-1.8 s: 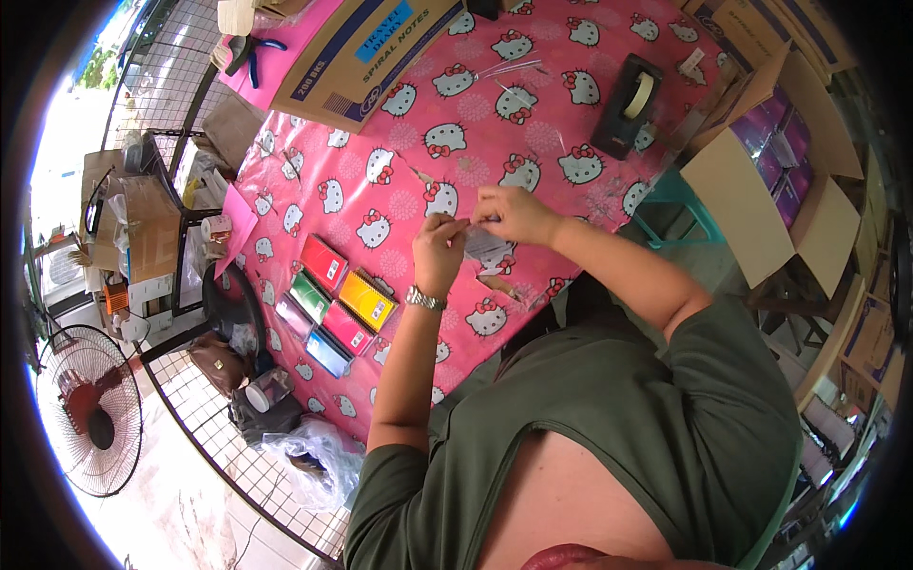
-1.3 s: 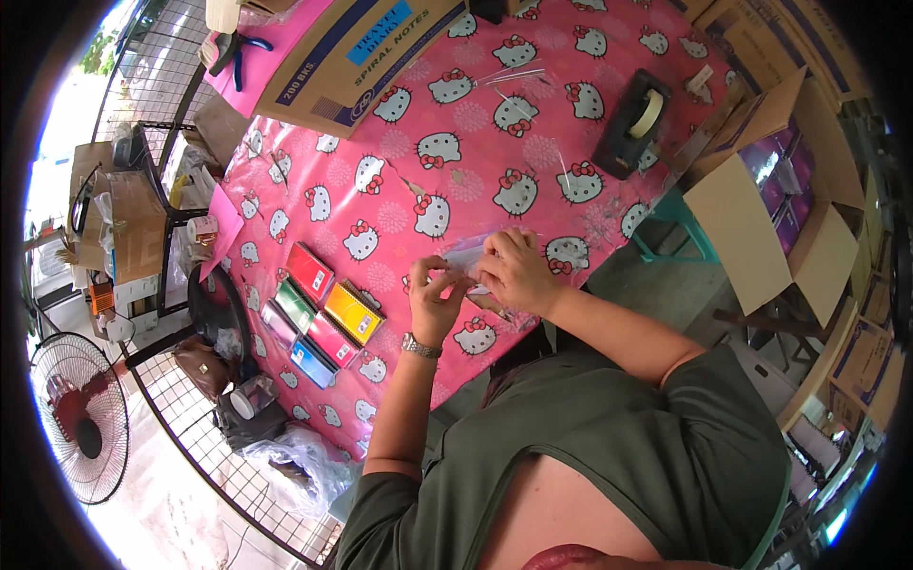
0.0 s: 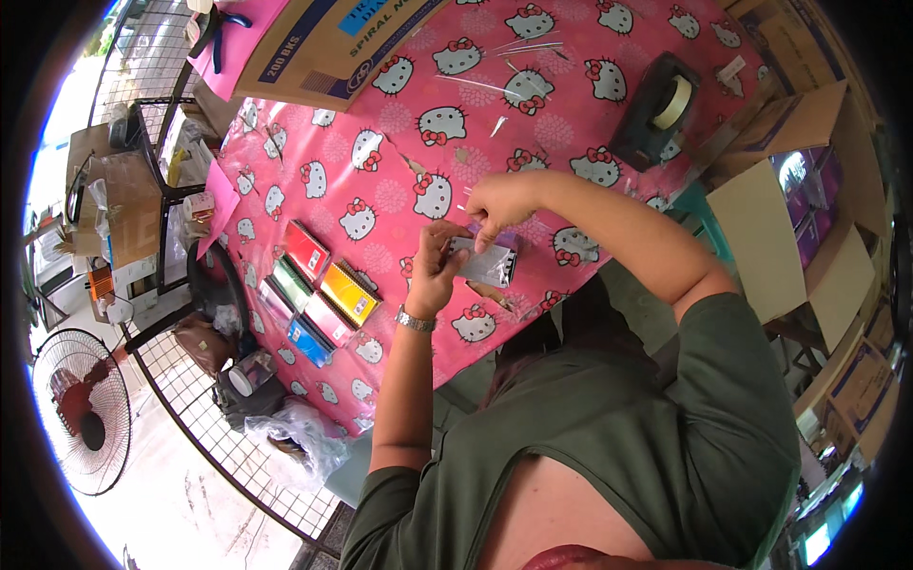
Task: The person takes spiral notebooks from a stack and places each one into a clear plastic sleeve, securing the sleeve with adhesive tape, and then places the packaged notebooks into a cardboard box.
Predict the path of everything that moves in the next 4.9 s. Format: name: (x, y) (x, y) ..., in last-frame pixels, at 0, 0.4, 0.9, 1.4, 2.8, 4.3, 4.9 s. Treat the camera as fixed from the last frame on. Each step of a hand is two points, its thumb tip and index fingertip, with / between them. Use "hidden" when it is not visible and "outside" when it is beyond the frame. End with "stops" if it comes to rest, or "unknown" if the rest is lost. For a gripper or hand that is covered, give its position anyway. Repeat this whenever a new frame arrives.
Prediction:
plastic-wrapped notebook bundle: (485, 262) (482, 276) (482, 277) (482, 279) (503, 206) (797, 205) hidden
clear plastic sheet: hidden hidden hidden hidden hidden (522, 200) (454, 260)
left hand: (463, 255)/(458, 231) (466, 306)/(458, 259) (464, 313)/(473, 254) (465, 316)/(468, 271) (439, 235)/(445, 214) (494, 226)/(506, 220) (493, 275)/(473, 234)
right hand: (482, 256)/(499, 225) (645, 139)/(652, 144) (658, 168)/(653, 169) (469, 246)/(484, 245) (526, 248)/(549, 178) (808, 208)/(806, 214) (507, 225)/(497, 188)

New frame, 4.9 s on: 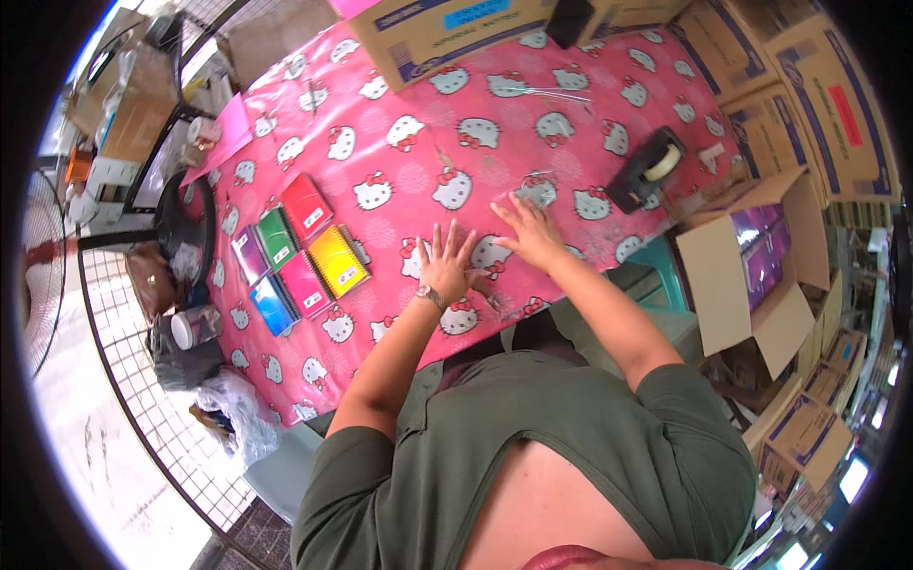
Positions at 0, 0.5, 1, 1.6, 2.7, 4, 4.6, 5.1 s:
bundle of assorted spiral notebooks: hidden hidden hidden hidden (291, 306) (394, 356) (357, 355) (356, 369)
black tape dispenser: (645, 170) (647, 161) (617, 168) stops
clear plastic sheet: (489, 228) (500, 226) (499, 201) stops
yellow spiral notebook: (337, 261) (337, 261) (337, 261) (337, 261) (337, 261) (330, 323) (359, 360) (358, 373)
pink spiral notebook: (305, 285) (305, 285) (305, 285) (305, 285) (305, 285) (305, 285) (305, 285) (299, 331)
left hand: (485, 275)/(475, 234) (520, 272)/(518, 231) (454, 250)/(438, 217) (263, 270)/(252, 271) (285, 320)/(285, 307) (358, 352)/(356, 338) (353, 369)/(348, 360) (342, 391)/(348, 371)
right hand: (508, 232)/(508, 198) (620, 181)/(665, 166) (574, 162)/(612, 135) (283, 243)/(295, 226) (313, 209)/(322, 183) (309, 300)/(299, 295) (299, 292)/(295, 293) (304, 330)/(280, 324)

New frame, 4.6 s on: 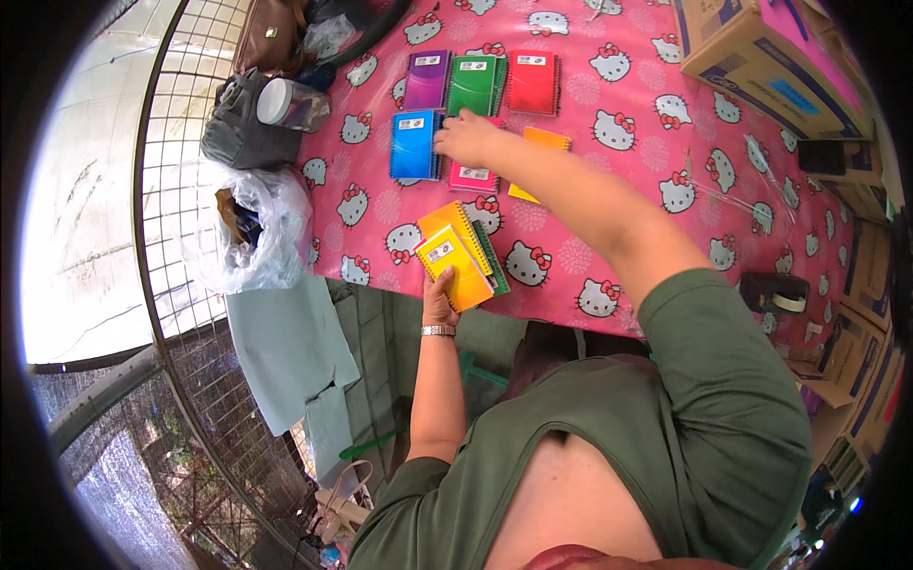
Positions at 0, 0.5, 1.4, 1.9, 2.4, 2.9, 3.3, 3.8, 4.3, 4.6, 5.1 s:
bundle of assorted spiral notebooks: (461, 256) (447, 269) (423, 289) (418, 301) (597, 222) (646, 235) (649, 238) (729, 250) (716, 260) (683, 241) (686, 237)
clear plastic sheet: (703, 236) (703, 236) (703, 236) (703, 236) (703, 236) (703, 236) (703, 236) (700, 251) (675, 262) stops
blue spiral notebook: hidden hidden (403, 144) (379, 189) (381, 180) stops
yellow spiral notebook: (456, 262) (444, 273) (404, 250) (403, 268) hidden hidden hidden hidden hidden hidden hidden
pink spiral notebook: (474, 172) (439, 195) (425, 293) (418, 307) hidden hidden hidden hidden hidden hidden hidden
left hand: (448, 268)/(445, 254) (418, 282)/(433, 263) (412, 299)/(419, 278) (403, 313)/(407, 292) (587, 264)/(581, 227) (633, 254)/(637, 201) (635, 253)/(640, 211) (666, 264)/(680, 230) (616, 298)/(637, 277) (615, 303)/(632, 290) (625, 292)/(633, 284)
right hand: (450, 153)/(442, 150) (446, 198)/(420, 171) (408, 149)/(414, 143) (380, 203)/(382, 185) (612, 259)/(642, 181) (646, 254)/(678, 214) (659, 264)/(698, 220) (750, 257)/(737, 254) (746, 267)/(726, 261) (712, 242)/(692, 257) (712, 235)/(726, 248)

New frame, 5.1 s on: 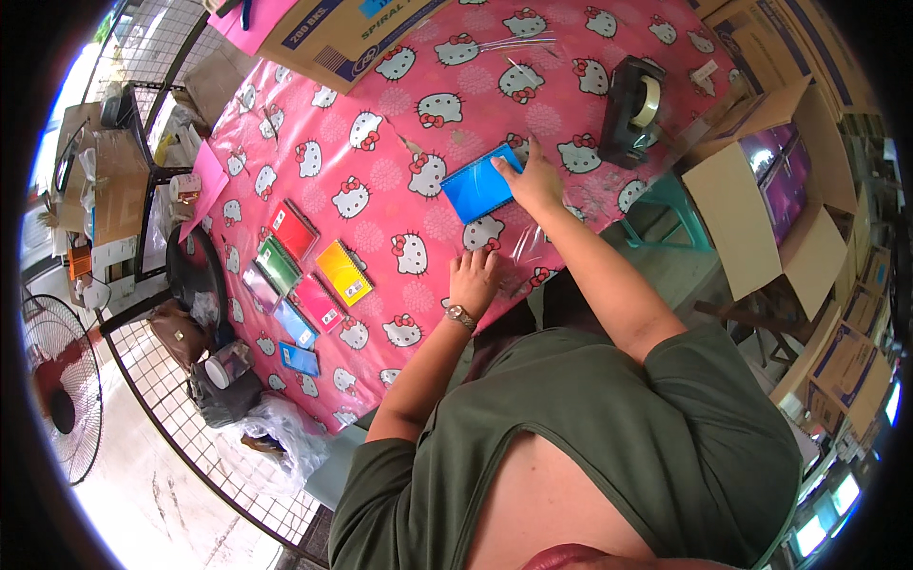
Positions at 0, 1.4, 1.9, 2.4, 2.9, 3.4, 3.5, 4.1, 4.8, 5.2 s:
bundle of assorted spiral notebooks: (482, 184) hidden (491, 187) (477, 191) (493, 180) (484, 181) (487, 179) (482, 187) (494, 208) (483, 216)
clear plastic sheet: (488, 214) (484, 199) (487, 181) (474, 192) (483, 183) (470, 184) (473, 184) (475, 192) (490, 210) (478, 213)
right hand: (493, 159)/(531, 140) (441, 160)/(458, 159) (455, 135)/(445, 121) (493, 189)/(484, 180) (496, 239)/(494, 207) (637, 149)/(638, 149) (638, 148)/(635, 149) (492, 193)/(497, 181) (505, 179)/(499, 185) (510, 207)/(488, 191)

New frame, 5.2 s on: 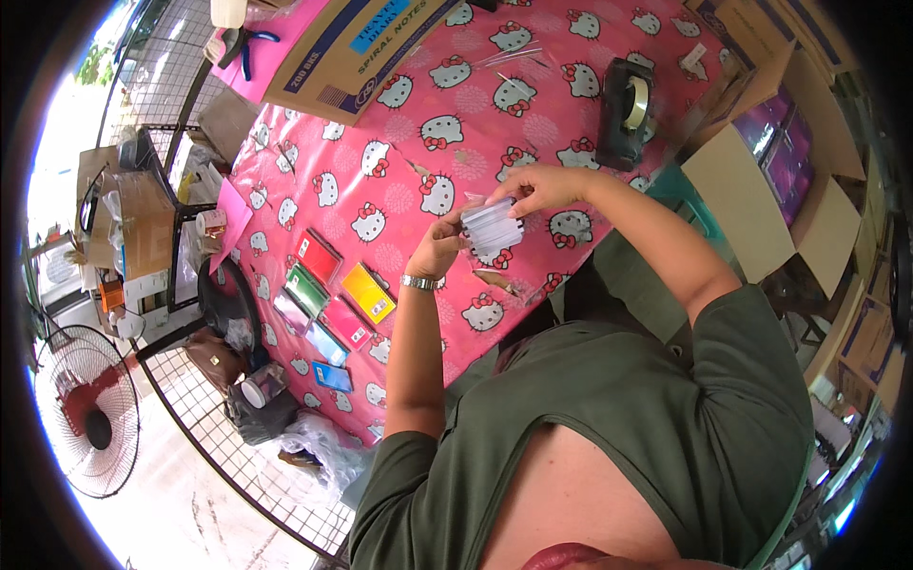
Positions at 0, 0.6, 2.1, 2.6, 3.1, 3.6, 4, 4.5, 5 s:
bundle of assorted spiral notebooks: (491, 228) (493, 231) (495, 217) (476, 242) (492, 239) (490, 239) (493, 238) (498, 234) (488, 240)
clear plastic sheet: (491, 225) (493, 228) (495, 214) (473, 242) (492, 239) (490, 236) (493, 238) (495, 229) (488, 240)
left hand: (468, 244)/(482, 207) (480, 258)/(485, 229) (476, 204)/(459, 175) (492, 268)/(482, 238) (457, 230)/(458, 213) (463, 243)/(472, 213) (440, 236)/(450, 208) (475, 229)/(478, 215) (473, 263)/(478, 245)
right hand: (514, 217)/(493, 204) (523, 241)/(514, 229) (492, 204)/(510, 188) (513, 259)/(480, 202) (512, 219)/(508, 197) (513, 236)/(488, 202) (520, 236)/(496, 204) (502, 225)/(494, 212) (511, 260)/(507, 244)

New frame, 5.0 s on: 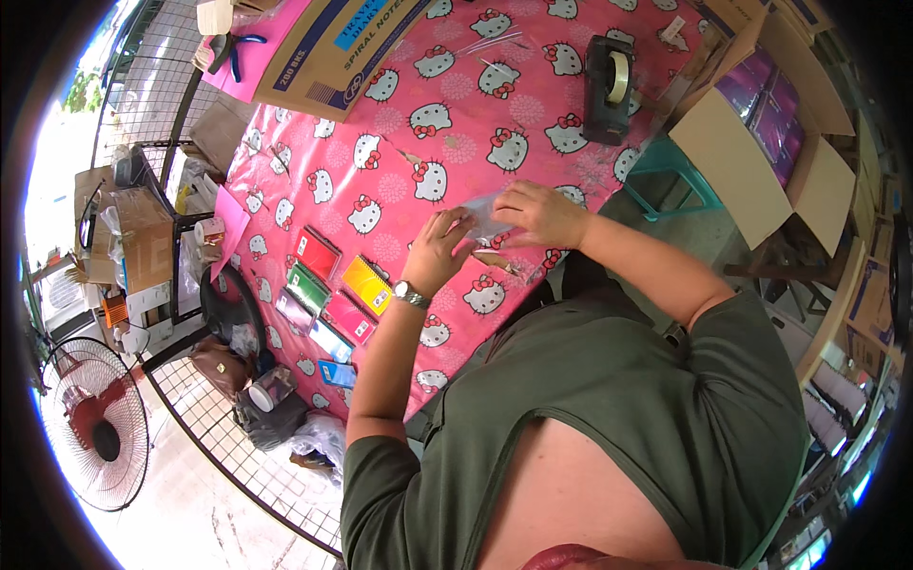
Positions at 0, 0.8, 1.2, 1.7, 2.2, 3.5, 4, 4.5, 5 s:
bundle of assorted spiral notebooks: (482, 219) (478, 211) (483, 213) (485, 203) (807, 148) hidden hidden hidden hidden
clear plastic sheet: (482, 219) (478, 211) (483, 213) (485, 203) (807, 148) hidden hidden hidden hidden
red spiral notebook: (317, 254) (317, 254) (317, 254) (317, 254) (317, 254) (317, 254) (311, 262) (283, 298) (292, 313)
green spiral notebook: (307, 286) (307, 286) (307, 286) (307, 286) (307, 286) (307, 286) (307, 286) (307, 286) (279, 285)
left hand: (469, 244)/(473, 225) (464, 219)/(460, 202) (464, 216)/(463, 202) (460, 203)/(469, 184) (467, 186)/(473, 174) (347, 304)/(332, 304) (358, 372)/(353, 388) (358, 366)/(350, 382) (359, 376)/(354, 382)
right hand: (506, 237)/(501, 221) (614, 141)/(614, 144) (475, 201)/(486, 181) (517, 220)/(500, 182) (822, 156)/(818, 157) (453, 118)/(443, 109) (328, 251)/(332, 231) (294, 299)/(298, 276) (295, 295)/(291, 276)

